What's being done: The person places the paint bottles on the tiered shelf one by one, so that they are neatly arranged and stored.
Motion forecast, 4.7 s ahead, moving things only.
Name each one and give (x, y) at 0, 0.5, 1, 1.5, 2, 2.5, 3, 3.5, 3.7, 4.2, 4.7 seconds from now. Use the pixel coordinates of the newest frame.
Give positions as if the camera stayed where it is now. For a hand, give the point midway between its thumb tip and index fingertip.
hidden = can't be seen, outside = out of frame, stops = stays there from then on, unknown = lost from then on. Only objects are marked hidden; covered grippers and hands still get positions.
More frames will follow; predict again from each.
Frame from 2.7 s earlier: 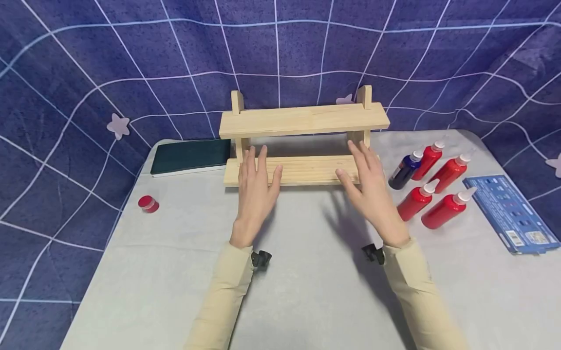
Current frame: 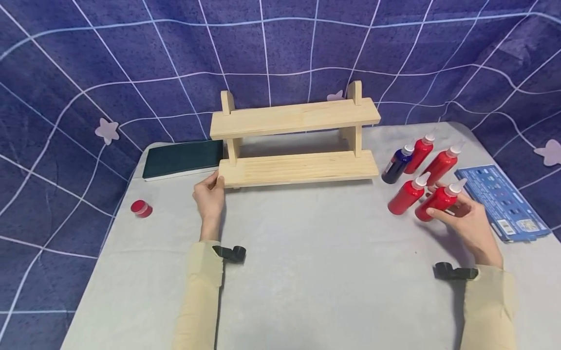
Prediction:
red paint bottle: (438, 202) (438, 202) (456, 186) (486, 158) (449, 137) (398, 138) (374, 146) (370, 149) stops
right hand: (425, 200) (425, 203) (443, 184) (473, 151) (435, 132) (382, 135) (363, 141) (359, 145) (358, 146) (358, 147) (383, 132)

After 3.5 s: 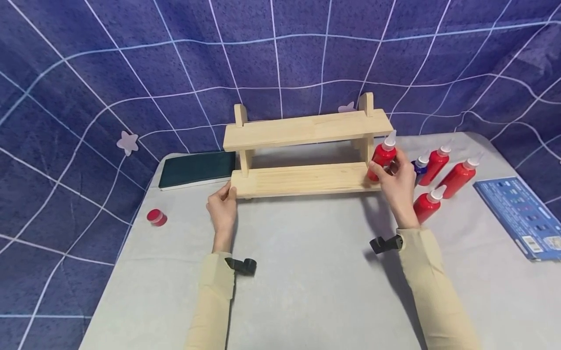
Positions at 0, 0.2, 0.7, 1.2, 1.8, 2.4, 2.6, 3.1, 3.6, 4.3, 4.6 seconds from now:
red paint bottle: (425, 207) (425, 207) (425, 207) (425, 207) (425, 207) (425, 207) (431, 215) (427, 212) (416, 209) (395, 185) (376, 173)
right hand: (371, 155) (370, 157) (370, 157) (396, 142) (444, 158) (422, 192) (415, 199) (407, 207) (401, 203) (379, 179) (362, 165)

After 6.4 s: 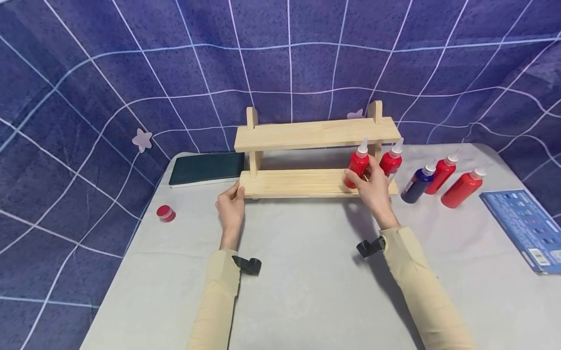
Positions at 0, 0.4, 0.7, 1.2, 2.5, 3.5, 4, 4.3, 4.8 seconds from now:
dark blue paint bottle: (417, 185) (417, 185) (417, 185) (417, 185) (419, 183) (432, 175) (442, 166) (433, 165) (388, 162)
right hand: (346, 162) (352, 150) (360, 143) (418, 140) (419, 171) (420, 171) (428, 162) (419, 160) (374, 159)

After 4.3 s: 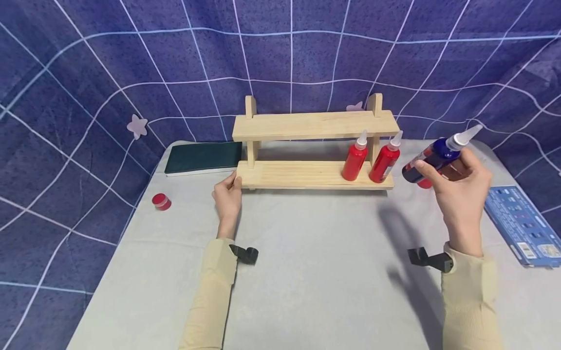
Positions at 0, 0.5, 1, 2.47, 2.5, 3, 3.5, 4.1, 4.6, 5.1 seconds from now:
dark blue paint bottle: (432, 159) (388, 156) (349, 158) (328, 162) stops
right hand: (419, 154) (374, 152) (337, 154) (317, 157) (317, 156) (317, 156) (319, 147) (377, 134) (475, 135) (485, 155)

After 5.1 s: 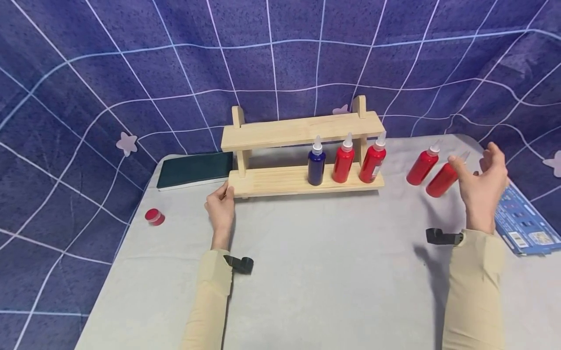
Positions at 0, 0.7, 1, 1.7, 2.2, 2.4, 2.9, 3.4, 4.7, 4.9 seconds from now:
red paint bottle: (443, 179) (443, 179) (444, 178) (455, 162) (448, 155) (432, 157) (380, 162) (328, 167) (287, 168) (287, 167)
right hand: (467, 149) (439, 168) (438, 169) (447, 154) (439, 147) (424, 148) (365, 159) (314, 164) (274, 163) (273, 162)

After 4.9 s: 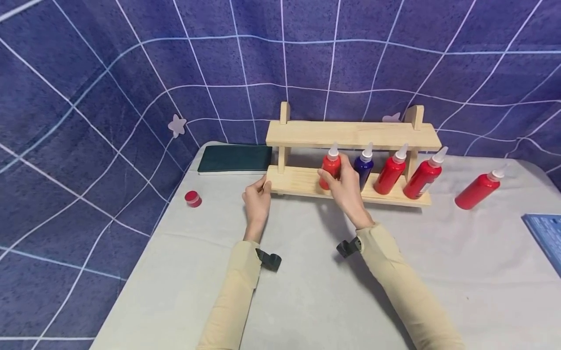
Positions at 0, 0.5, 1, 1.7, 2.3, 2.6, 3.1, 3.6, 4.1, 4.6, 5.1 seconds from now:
red paint bottle: (477, 192) (477, 192) (477, 192) (477, 192) (477, 192) (499, 189) (496, 189) (538, 169) hidden (531, 172) (404, 176)
right hand: (319, 163) (320, 157) (330, 142) (492, 134) (498, 165) (485, 175) (469, 180) (493, 162) (503, 144) (442, 148) (377, 164)

